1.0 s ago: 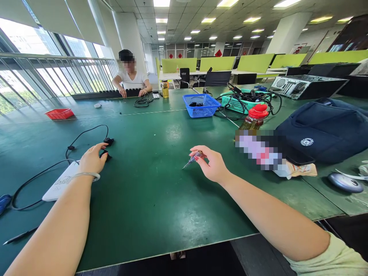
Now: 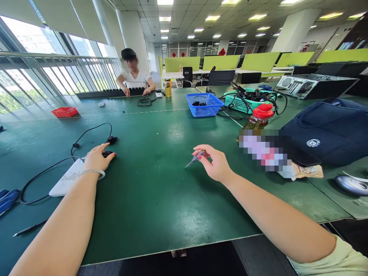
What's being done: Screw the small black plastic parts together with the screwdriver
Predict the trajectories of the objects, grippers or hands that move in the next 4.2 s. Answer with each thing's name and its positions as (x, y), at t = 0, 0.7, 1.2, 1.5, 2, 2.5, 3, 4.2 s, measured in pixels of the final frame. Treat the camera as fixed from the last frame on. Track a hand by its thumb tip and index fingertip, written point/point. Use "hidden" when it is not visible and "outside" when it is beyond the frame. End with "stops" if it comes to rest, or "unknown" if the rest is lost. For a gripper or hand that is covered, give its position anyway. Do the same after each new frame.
small screwdriver with clear handle: (195, 158) (195, 158) (195, 158) (194, 158) (192, 161) (192, 164) (179, 175) (183, 182)
small black plastic assembly: (108, 154) (109, 154) (110, 154) (111, 156) (135, 151) (174, 172) stops
left hand: (114, 152)/(109, 144) (114, 152)/(109, 144) (113, 153)/(108, 146) (115, 154)/(108, 146) (139, 153)/(137, 148) (179, 177)/(177, 165) (174, 173)/(177, 166) (174, 173)/(177, 166)
right hand: (200, 155)/(194, 151) (199, 155)/(193, 151) (199, 155)/(193, 151) (199, 156)/(193, 152) (195, 159)/(191, 149) (198, 166)/(192, 164) (185, 192)/(173, 191) (177, 187)/(184, 189)

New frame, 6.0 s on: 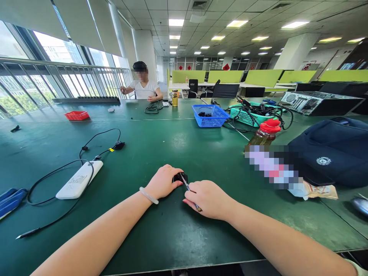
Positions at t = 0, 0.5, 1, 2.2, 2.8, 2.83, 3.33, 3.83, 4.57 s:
small screwdriver with clear handle: (190, 192) (187, 187) (190, 189) (191, 191) (195, 185) (196, 183) (187, 193) (190, 192) (192, 191)
right hand: (185, 199)/(194, 201) (184, 196)/(189, 197) (186, 195)/(191, 197) (187, 191)/(188, 194) (189, 184)/(192, 189) (190, 183)/(192, 188) (184, 199)/(188, 201) (184, 196)/(188, 198) (186, 194)/(190, 198)

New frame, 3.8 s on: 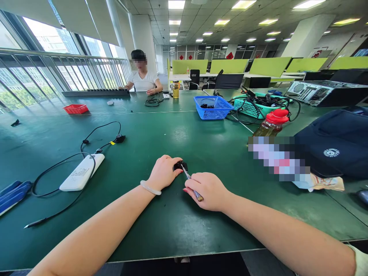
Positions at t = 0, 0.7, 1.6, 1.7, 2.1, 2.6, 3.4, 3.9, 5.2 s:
small screwdriver with clear handle: (192, 184) (193, 183) (188, 185) (189, 184) (189, 183) (190, 183) (189, 184) (194, 176) (191, 150)
right hand: (186, 187)/(190, 190) (188, 186)/(192, 190) (181, 197)/(188, 192) (182, 194)/(188, 190) (185, 188)/(190, 189) (186, 189)/(190, 190) (187, 189)/(191, 192) (190, 178)/(192, 182) (189, 147)/(189, 151)

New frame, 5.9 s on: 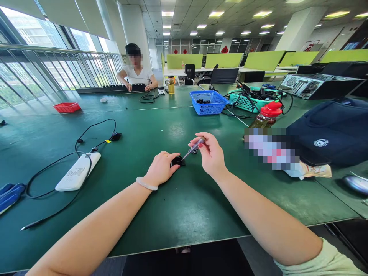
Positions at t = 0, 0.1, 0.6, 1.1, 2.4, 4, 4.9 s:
small black plastic assembly: (177, 161) (177, 161) (177, 161) (178, 161) (179, 160) (114, 147) (107, 156)
left hand: (178, 165)/(180, 155) (178, 165)/(180, 156) (178, 165)/(180, 154) (178, 165)/(180, 153) (179, 164)/(175, 151) (119, 147)/(117, 144) (100, 148)/(101, 144)
right hand: (199, 142)/(195, 137) (197, 144)/(192, 140) (188, 149)/(187, 143) (191, 148)/(187, 145) (199, 143)/(198, 143) (195, 149)/(191, 147) (196, 149)/(192, 148)

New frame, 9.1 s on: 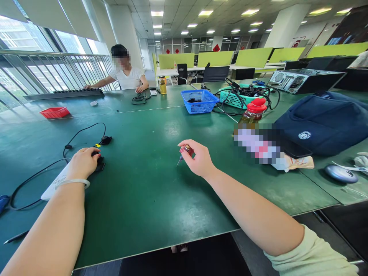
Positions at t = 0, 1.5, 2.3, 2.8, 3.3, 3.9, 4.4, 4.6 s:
small black plastic assembly: (99, 161) (100, 162) (98, 163) (97, 155) (100, 153) stops
left hand: (99, 153)/(100, 151) (98, 155)/(100, 152) (99, 168)/(96, 161) (97, 153)/(94, 148) (100, 153)/(97, 148) (102, 154)/(100, 150) stops

